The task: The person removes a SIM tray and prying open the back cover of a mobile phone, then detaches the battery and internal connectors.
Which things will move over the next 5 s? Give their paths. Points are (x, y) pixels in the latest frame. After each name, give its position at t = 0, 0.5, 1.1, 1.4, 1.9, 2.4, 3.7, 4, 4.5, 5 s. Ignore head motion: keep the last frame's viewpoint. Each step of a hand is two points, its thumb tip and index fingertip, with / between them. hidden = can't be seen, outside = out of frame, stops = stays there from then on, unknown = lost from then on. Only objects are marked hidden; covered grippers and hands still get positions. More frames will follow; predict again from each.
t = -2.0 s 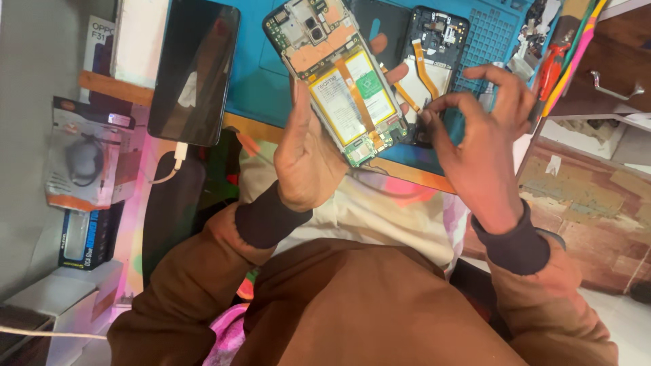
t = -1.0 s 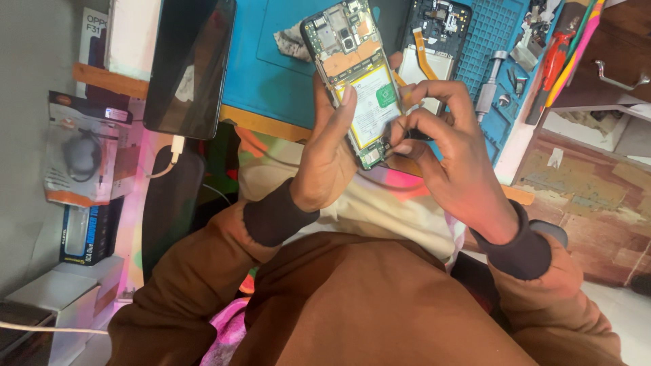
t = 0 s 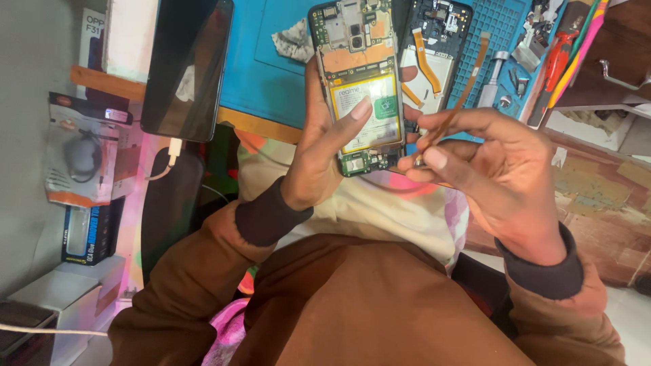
opened phone body with exposed circuit boards: (359, 83) (365, 87) (360, 85) (381, 96) (387, 97) (386, 98) (361, 83) (385, 108) stops
yellow-edged phone battery: (366, 112) (371, 116) (367, 112) (383, 129) (387, 134) (386, 133) (365, 114) (382, 140) stops
long flex cable, orange with a dark back: (459, 103) (413, 191) (409, 205) (406, 189) (405, 205) (404, 214) (424, 66) stops
left hand: (364, 106)/(353, 48) (376, 120)/(359, 54) (371, 119)/(349, 48) (407, 167)/(368, 61) (414, 177)/(379, 64) (413, 175)/(375, 63) (327, 84)/(350, 45) (345, 103)/(370, 78) (350, 102)/(382, 82) (356, 107)/(373, 73)
right hand: (438, 158)/(431, 129) (445, 157)/(472, 127) (454, 146)/(478, 146) (450, 154)/(474, 157) (444, 152)/(466, 148) (432, 155)/(448, 148) (444, 104)/(451, 86) (417, 121)/(437, 98) (406, 145)/(422, 113) (402, 142)/(416, 123)

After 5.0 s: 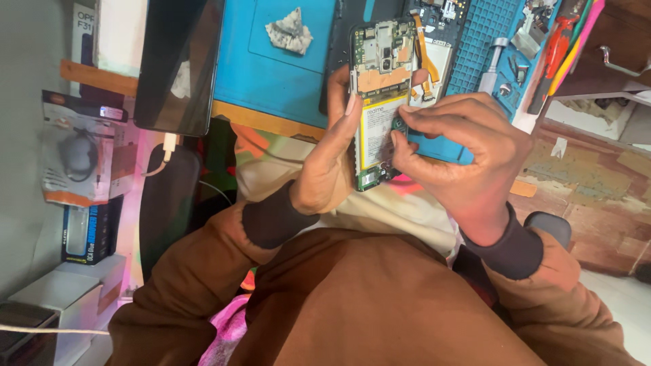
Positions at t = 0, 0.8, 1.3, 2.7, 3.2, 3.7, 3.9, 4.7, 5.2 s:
opened phone body with exposed circuit boards: (382, 104) (372, 99) (380, 105) (338, 119) (342, 132) (348, 144) (346, 146) (375, 252) (391, 270)
yellow-edged phone battery: (382, 132) (375, 126) (380, 135) (355, 148) (362, 163) (370, 175) (371, 176) (380, 279) (387, 292)
left hand: (350, 99)/(368, 64) (345, 93)/(357, 56) (352, 103)/(357, 51) (381, 142)/(371, 80) (382, 146)/(386, 111) (385, 157)/(390, 130) (381, 142)/(389, 123) (398, 329)/(394, 246) (409, 347)/(390, 281)
right hand: (398, 135)/(412, 115) (401, 125)/(406, 111) (404, 130)/(418, 119) (390, 164)/(412, 115) (390, 147)/(398, 123) (407, 153)/(399, 138) (394, 165)/(399, 146) (389, 257)/(389, 244) (414, 282)/(409, 274)

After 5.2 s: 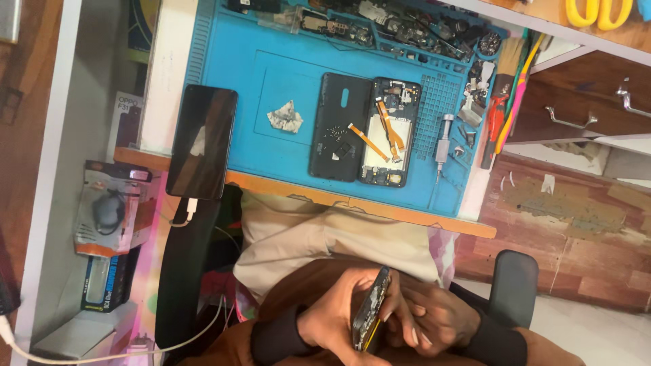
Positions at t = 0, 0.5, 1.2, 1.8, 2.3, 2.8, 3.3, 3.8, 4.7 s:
opened phone body with exposed circuit boards: (370, 310) (377, 315) (352, 236) (347, 227) (343, 217) (350, 223) (355, 233) (352, 241) (365, 255)
yellow-edged phone battery: (373, 331) (379, 334) (367, 259) (363, 250) (359, 240) (368, 243) (366, 256) (370, 282) (388, 271)
left hand: outside/(371, 320) outside/(379, 330) (333, 234)/(386, 196) (332, 229)/(381, 187) (324, 228)/(366, 177) (351, 244)/(380, 180) (361, 262)/(370, 220) (379, 267)/(370, 218) (392, 302)/(405, 187)
right hand: (402, 324)/(397, 315) (401, 328)/(402, 318) (394, 217)/(383, 235) (384, 217)/(387, 222) (389, 216)/(396, 205) (373, 238)/(398, 212) (379, 222)/(382, 222) (381, 233)/(389, 231) (403, 228)/(412, 230)

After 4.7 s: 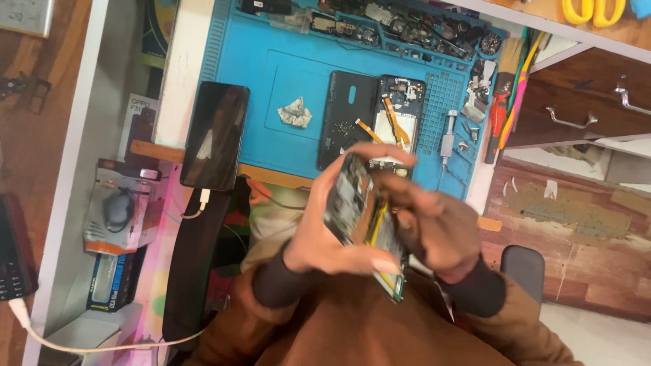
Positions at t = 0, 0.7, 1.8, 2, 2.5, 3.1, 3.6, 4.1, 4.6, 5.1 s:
opened phone body with exposed circuit boards: (362, 219) (360, 190) (396, 215) (395, 217) (388, 218) (385, 231) (375, 199) (358, 176) (343, 205) (316, 162)
yellow-edged phone battery: (386, 242) (377, 208) (406, 232) (407, 233) (406, 234) (405, 246) (445, 215) (404, 192) (406, 199) (471, 136)
left hand: (387, 256)/(400, 157) (422, 228)/(404, 185) (470, 269)/(429, 200) (465, 245)/(430, 212) (456, 243)/(425, 212) (456, 258)/(420, 212) (379, 171)/(337, 157) (396, 164)/(339, 118) (393, 201)/(330, 199) (293, 138)/(283, 84)
right hand: (401, 205)/(409, 209) (394, 184)/(409, 193) (425, 205)/(436, 208) (427, 208)/(442, 213) (426, 214)/(442, 219) (435, 239)/(450, 230) (504, 235)/(500, 230) (424, 189)/(420, 157) (405, 196)/(409, 185) (480, 147)/(476, 121)

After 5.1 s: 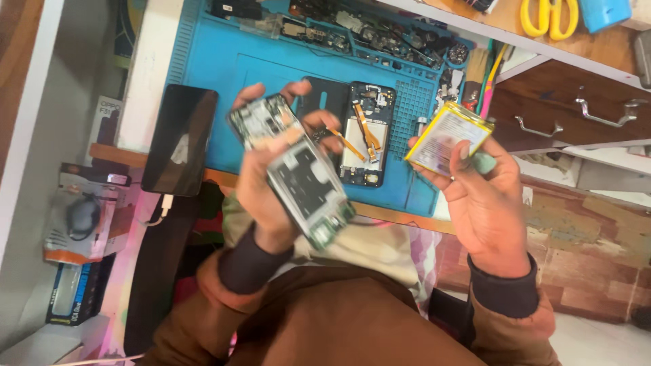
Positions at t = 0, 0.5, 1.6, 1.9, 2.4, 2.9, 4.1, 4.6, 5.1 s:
opened phone body with exposed circuit boards: (293, 168) (323, 152) (319, 154) (319, 156) (320, 160) (321, 163) (330, 165) stops
yellow-edged phone battery: (449, 140) (584, 132) (465, 153) (469, 152) (436, 153) (416, 167) (391, 157) stops
left hand: (269, 143)/(259, 89) (309, 100)/(339, 82) (303, 101)/(334, 87) (305, 102)/(334, 88) (300, 104)/(335, 90) (295, 105)/(336, 93) (363, 172)/(359, 112) (359, 162)/(356, 107) (359, 158)/(356, 104)
right hand: (458, 151)/(453, 126) (598, 140)/(594, 130) (465, 150)/(462, 134) (495, 161)/(482, 132) (466, 150)/(438, 132) (446, 162)/(420, 153) (395, 172)/(392, 151) (405, 162)/(390, 150) (408, 164)/(391, 150)

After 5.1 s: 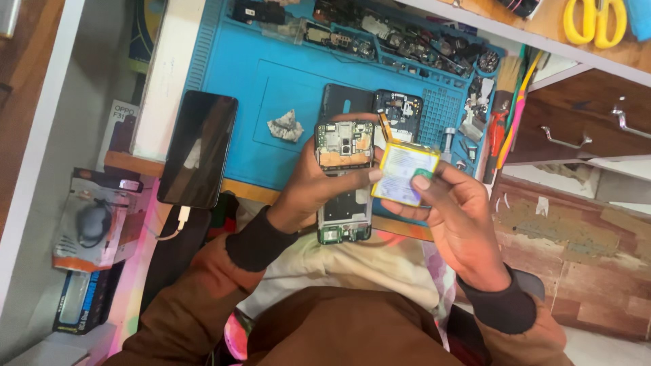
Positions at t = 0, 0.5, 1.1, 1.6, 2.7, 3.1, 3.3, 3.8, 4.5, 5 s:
opened phone body with exposed circuit boards: (344, 180) (334, 169) (351, 163) (373, 172) (367, 148) (369, 149) (368, 152) (363, 149) (363, 155) (377, 171)
yellow-edged phone battery: (405, 174) (439, 176) (437, 203) (435, 185) (379, 175) (376, 174) (375, 178) (373, 176) (370, 178) (380, 195)
left hand: (374, 175)/(371, 119) (320, 111)/(356, 108) (326, 90)/(372, 92) (354, 122)/(368, 93) (324, 123)/(349, 82) (338, 134)/(348, 85) (345, 140)/(350, 85) (343, 142)/(343, 85) (374, 171)/(351, 95) (382, 188)/(368, 113)
right hand: (424, 182)/(406, 166) (450, 161)/(439, 158) (427, 180)/(432, 177) (395, 196)/(422, 162) (388, 184)/(397, 149) (387, 176)/(404, 149) (392, 177)/(400, 155) (397, 178)/(398, 159) (393, 179)/(405, 174) (405, 179)/(414, 140)

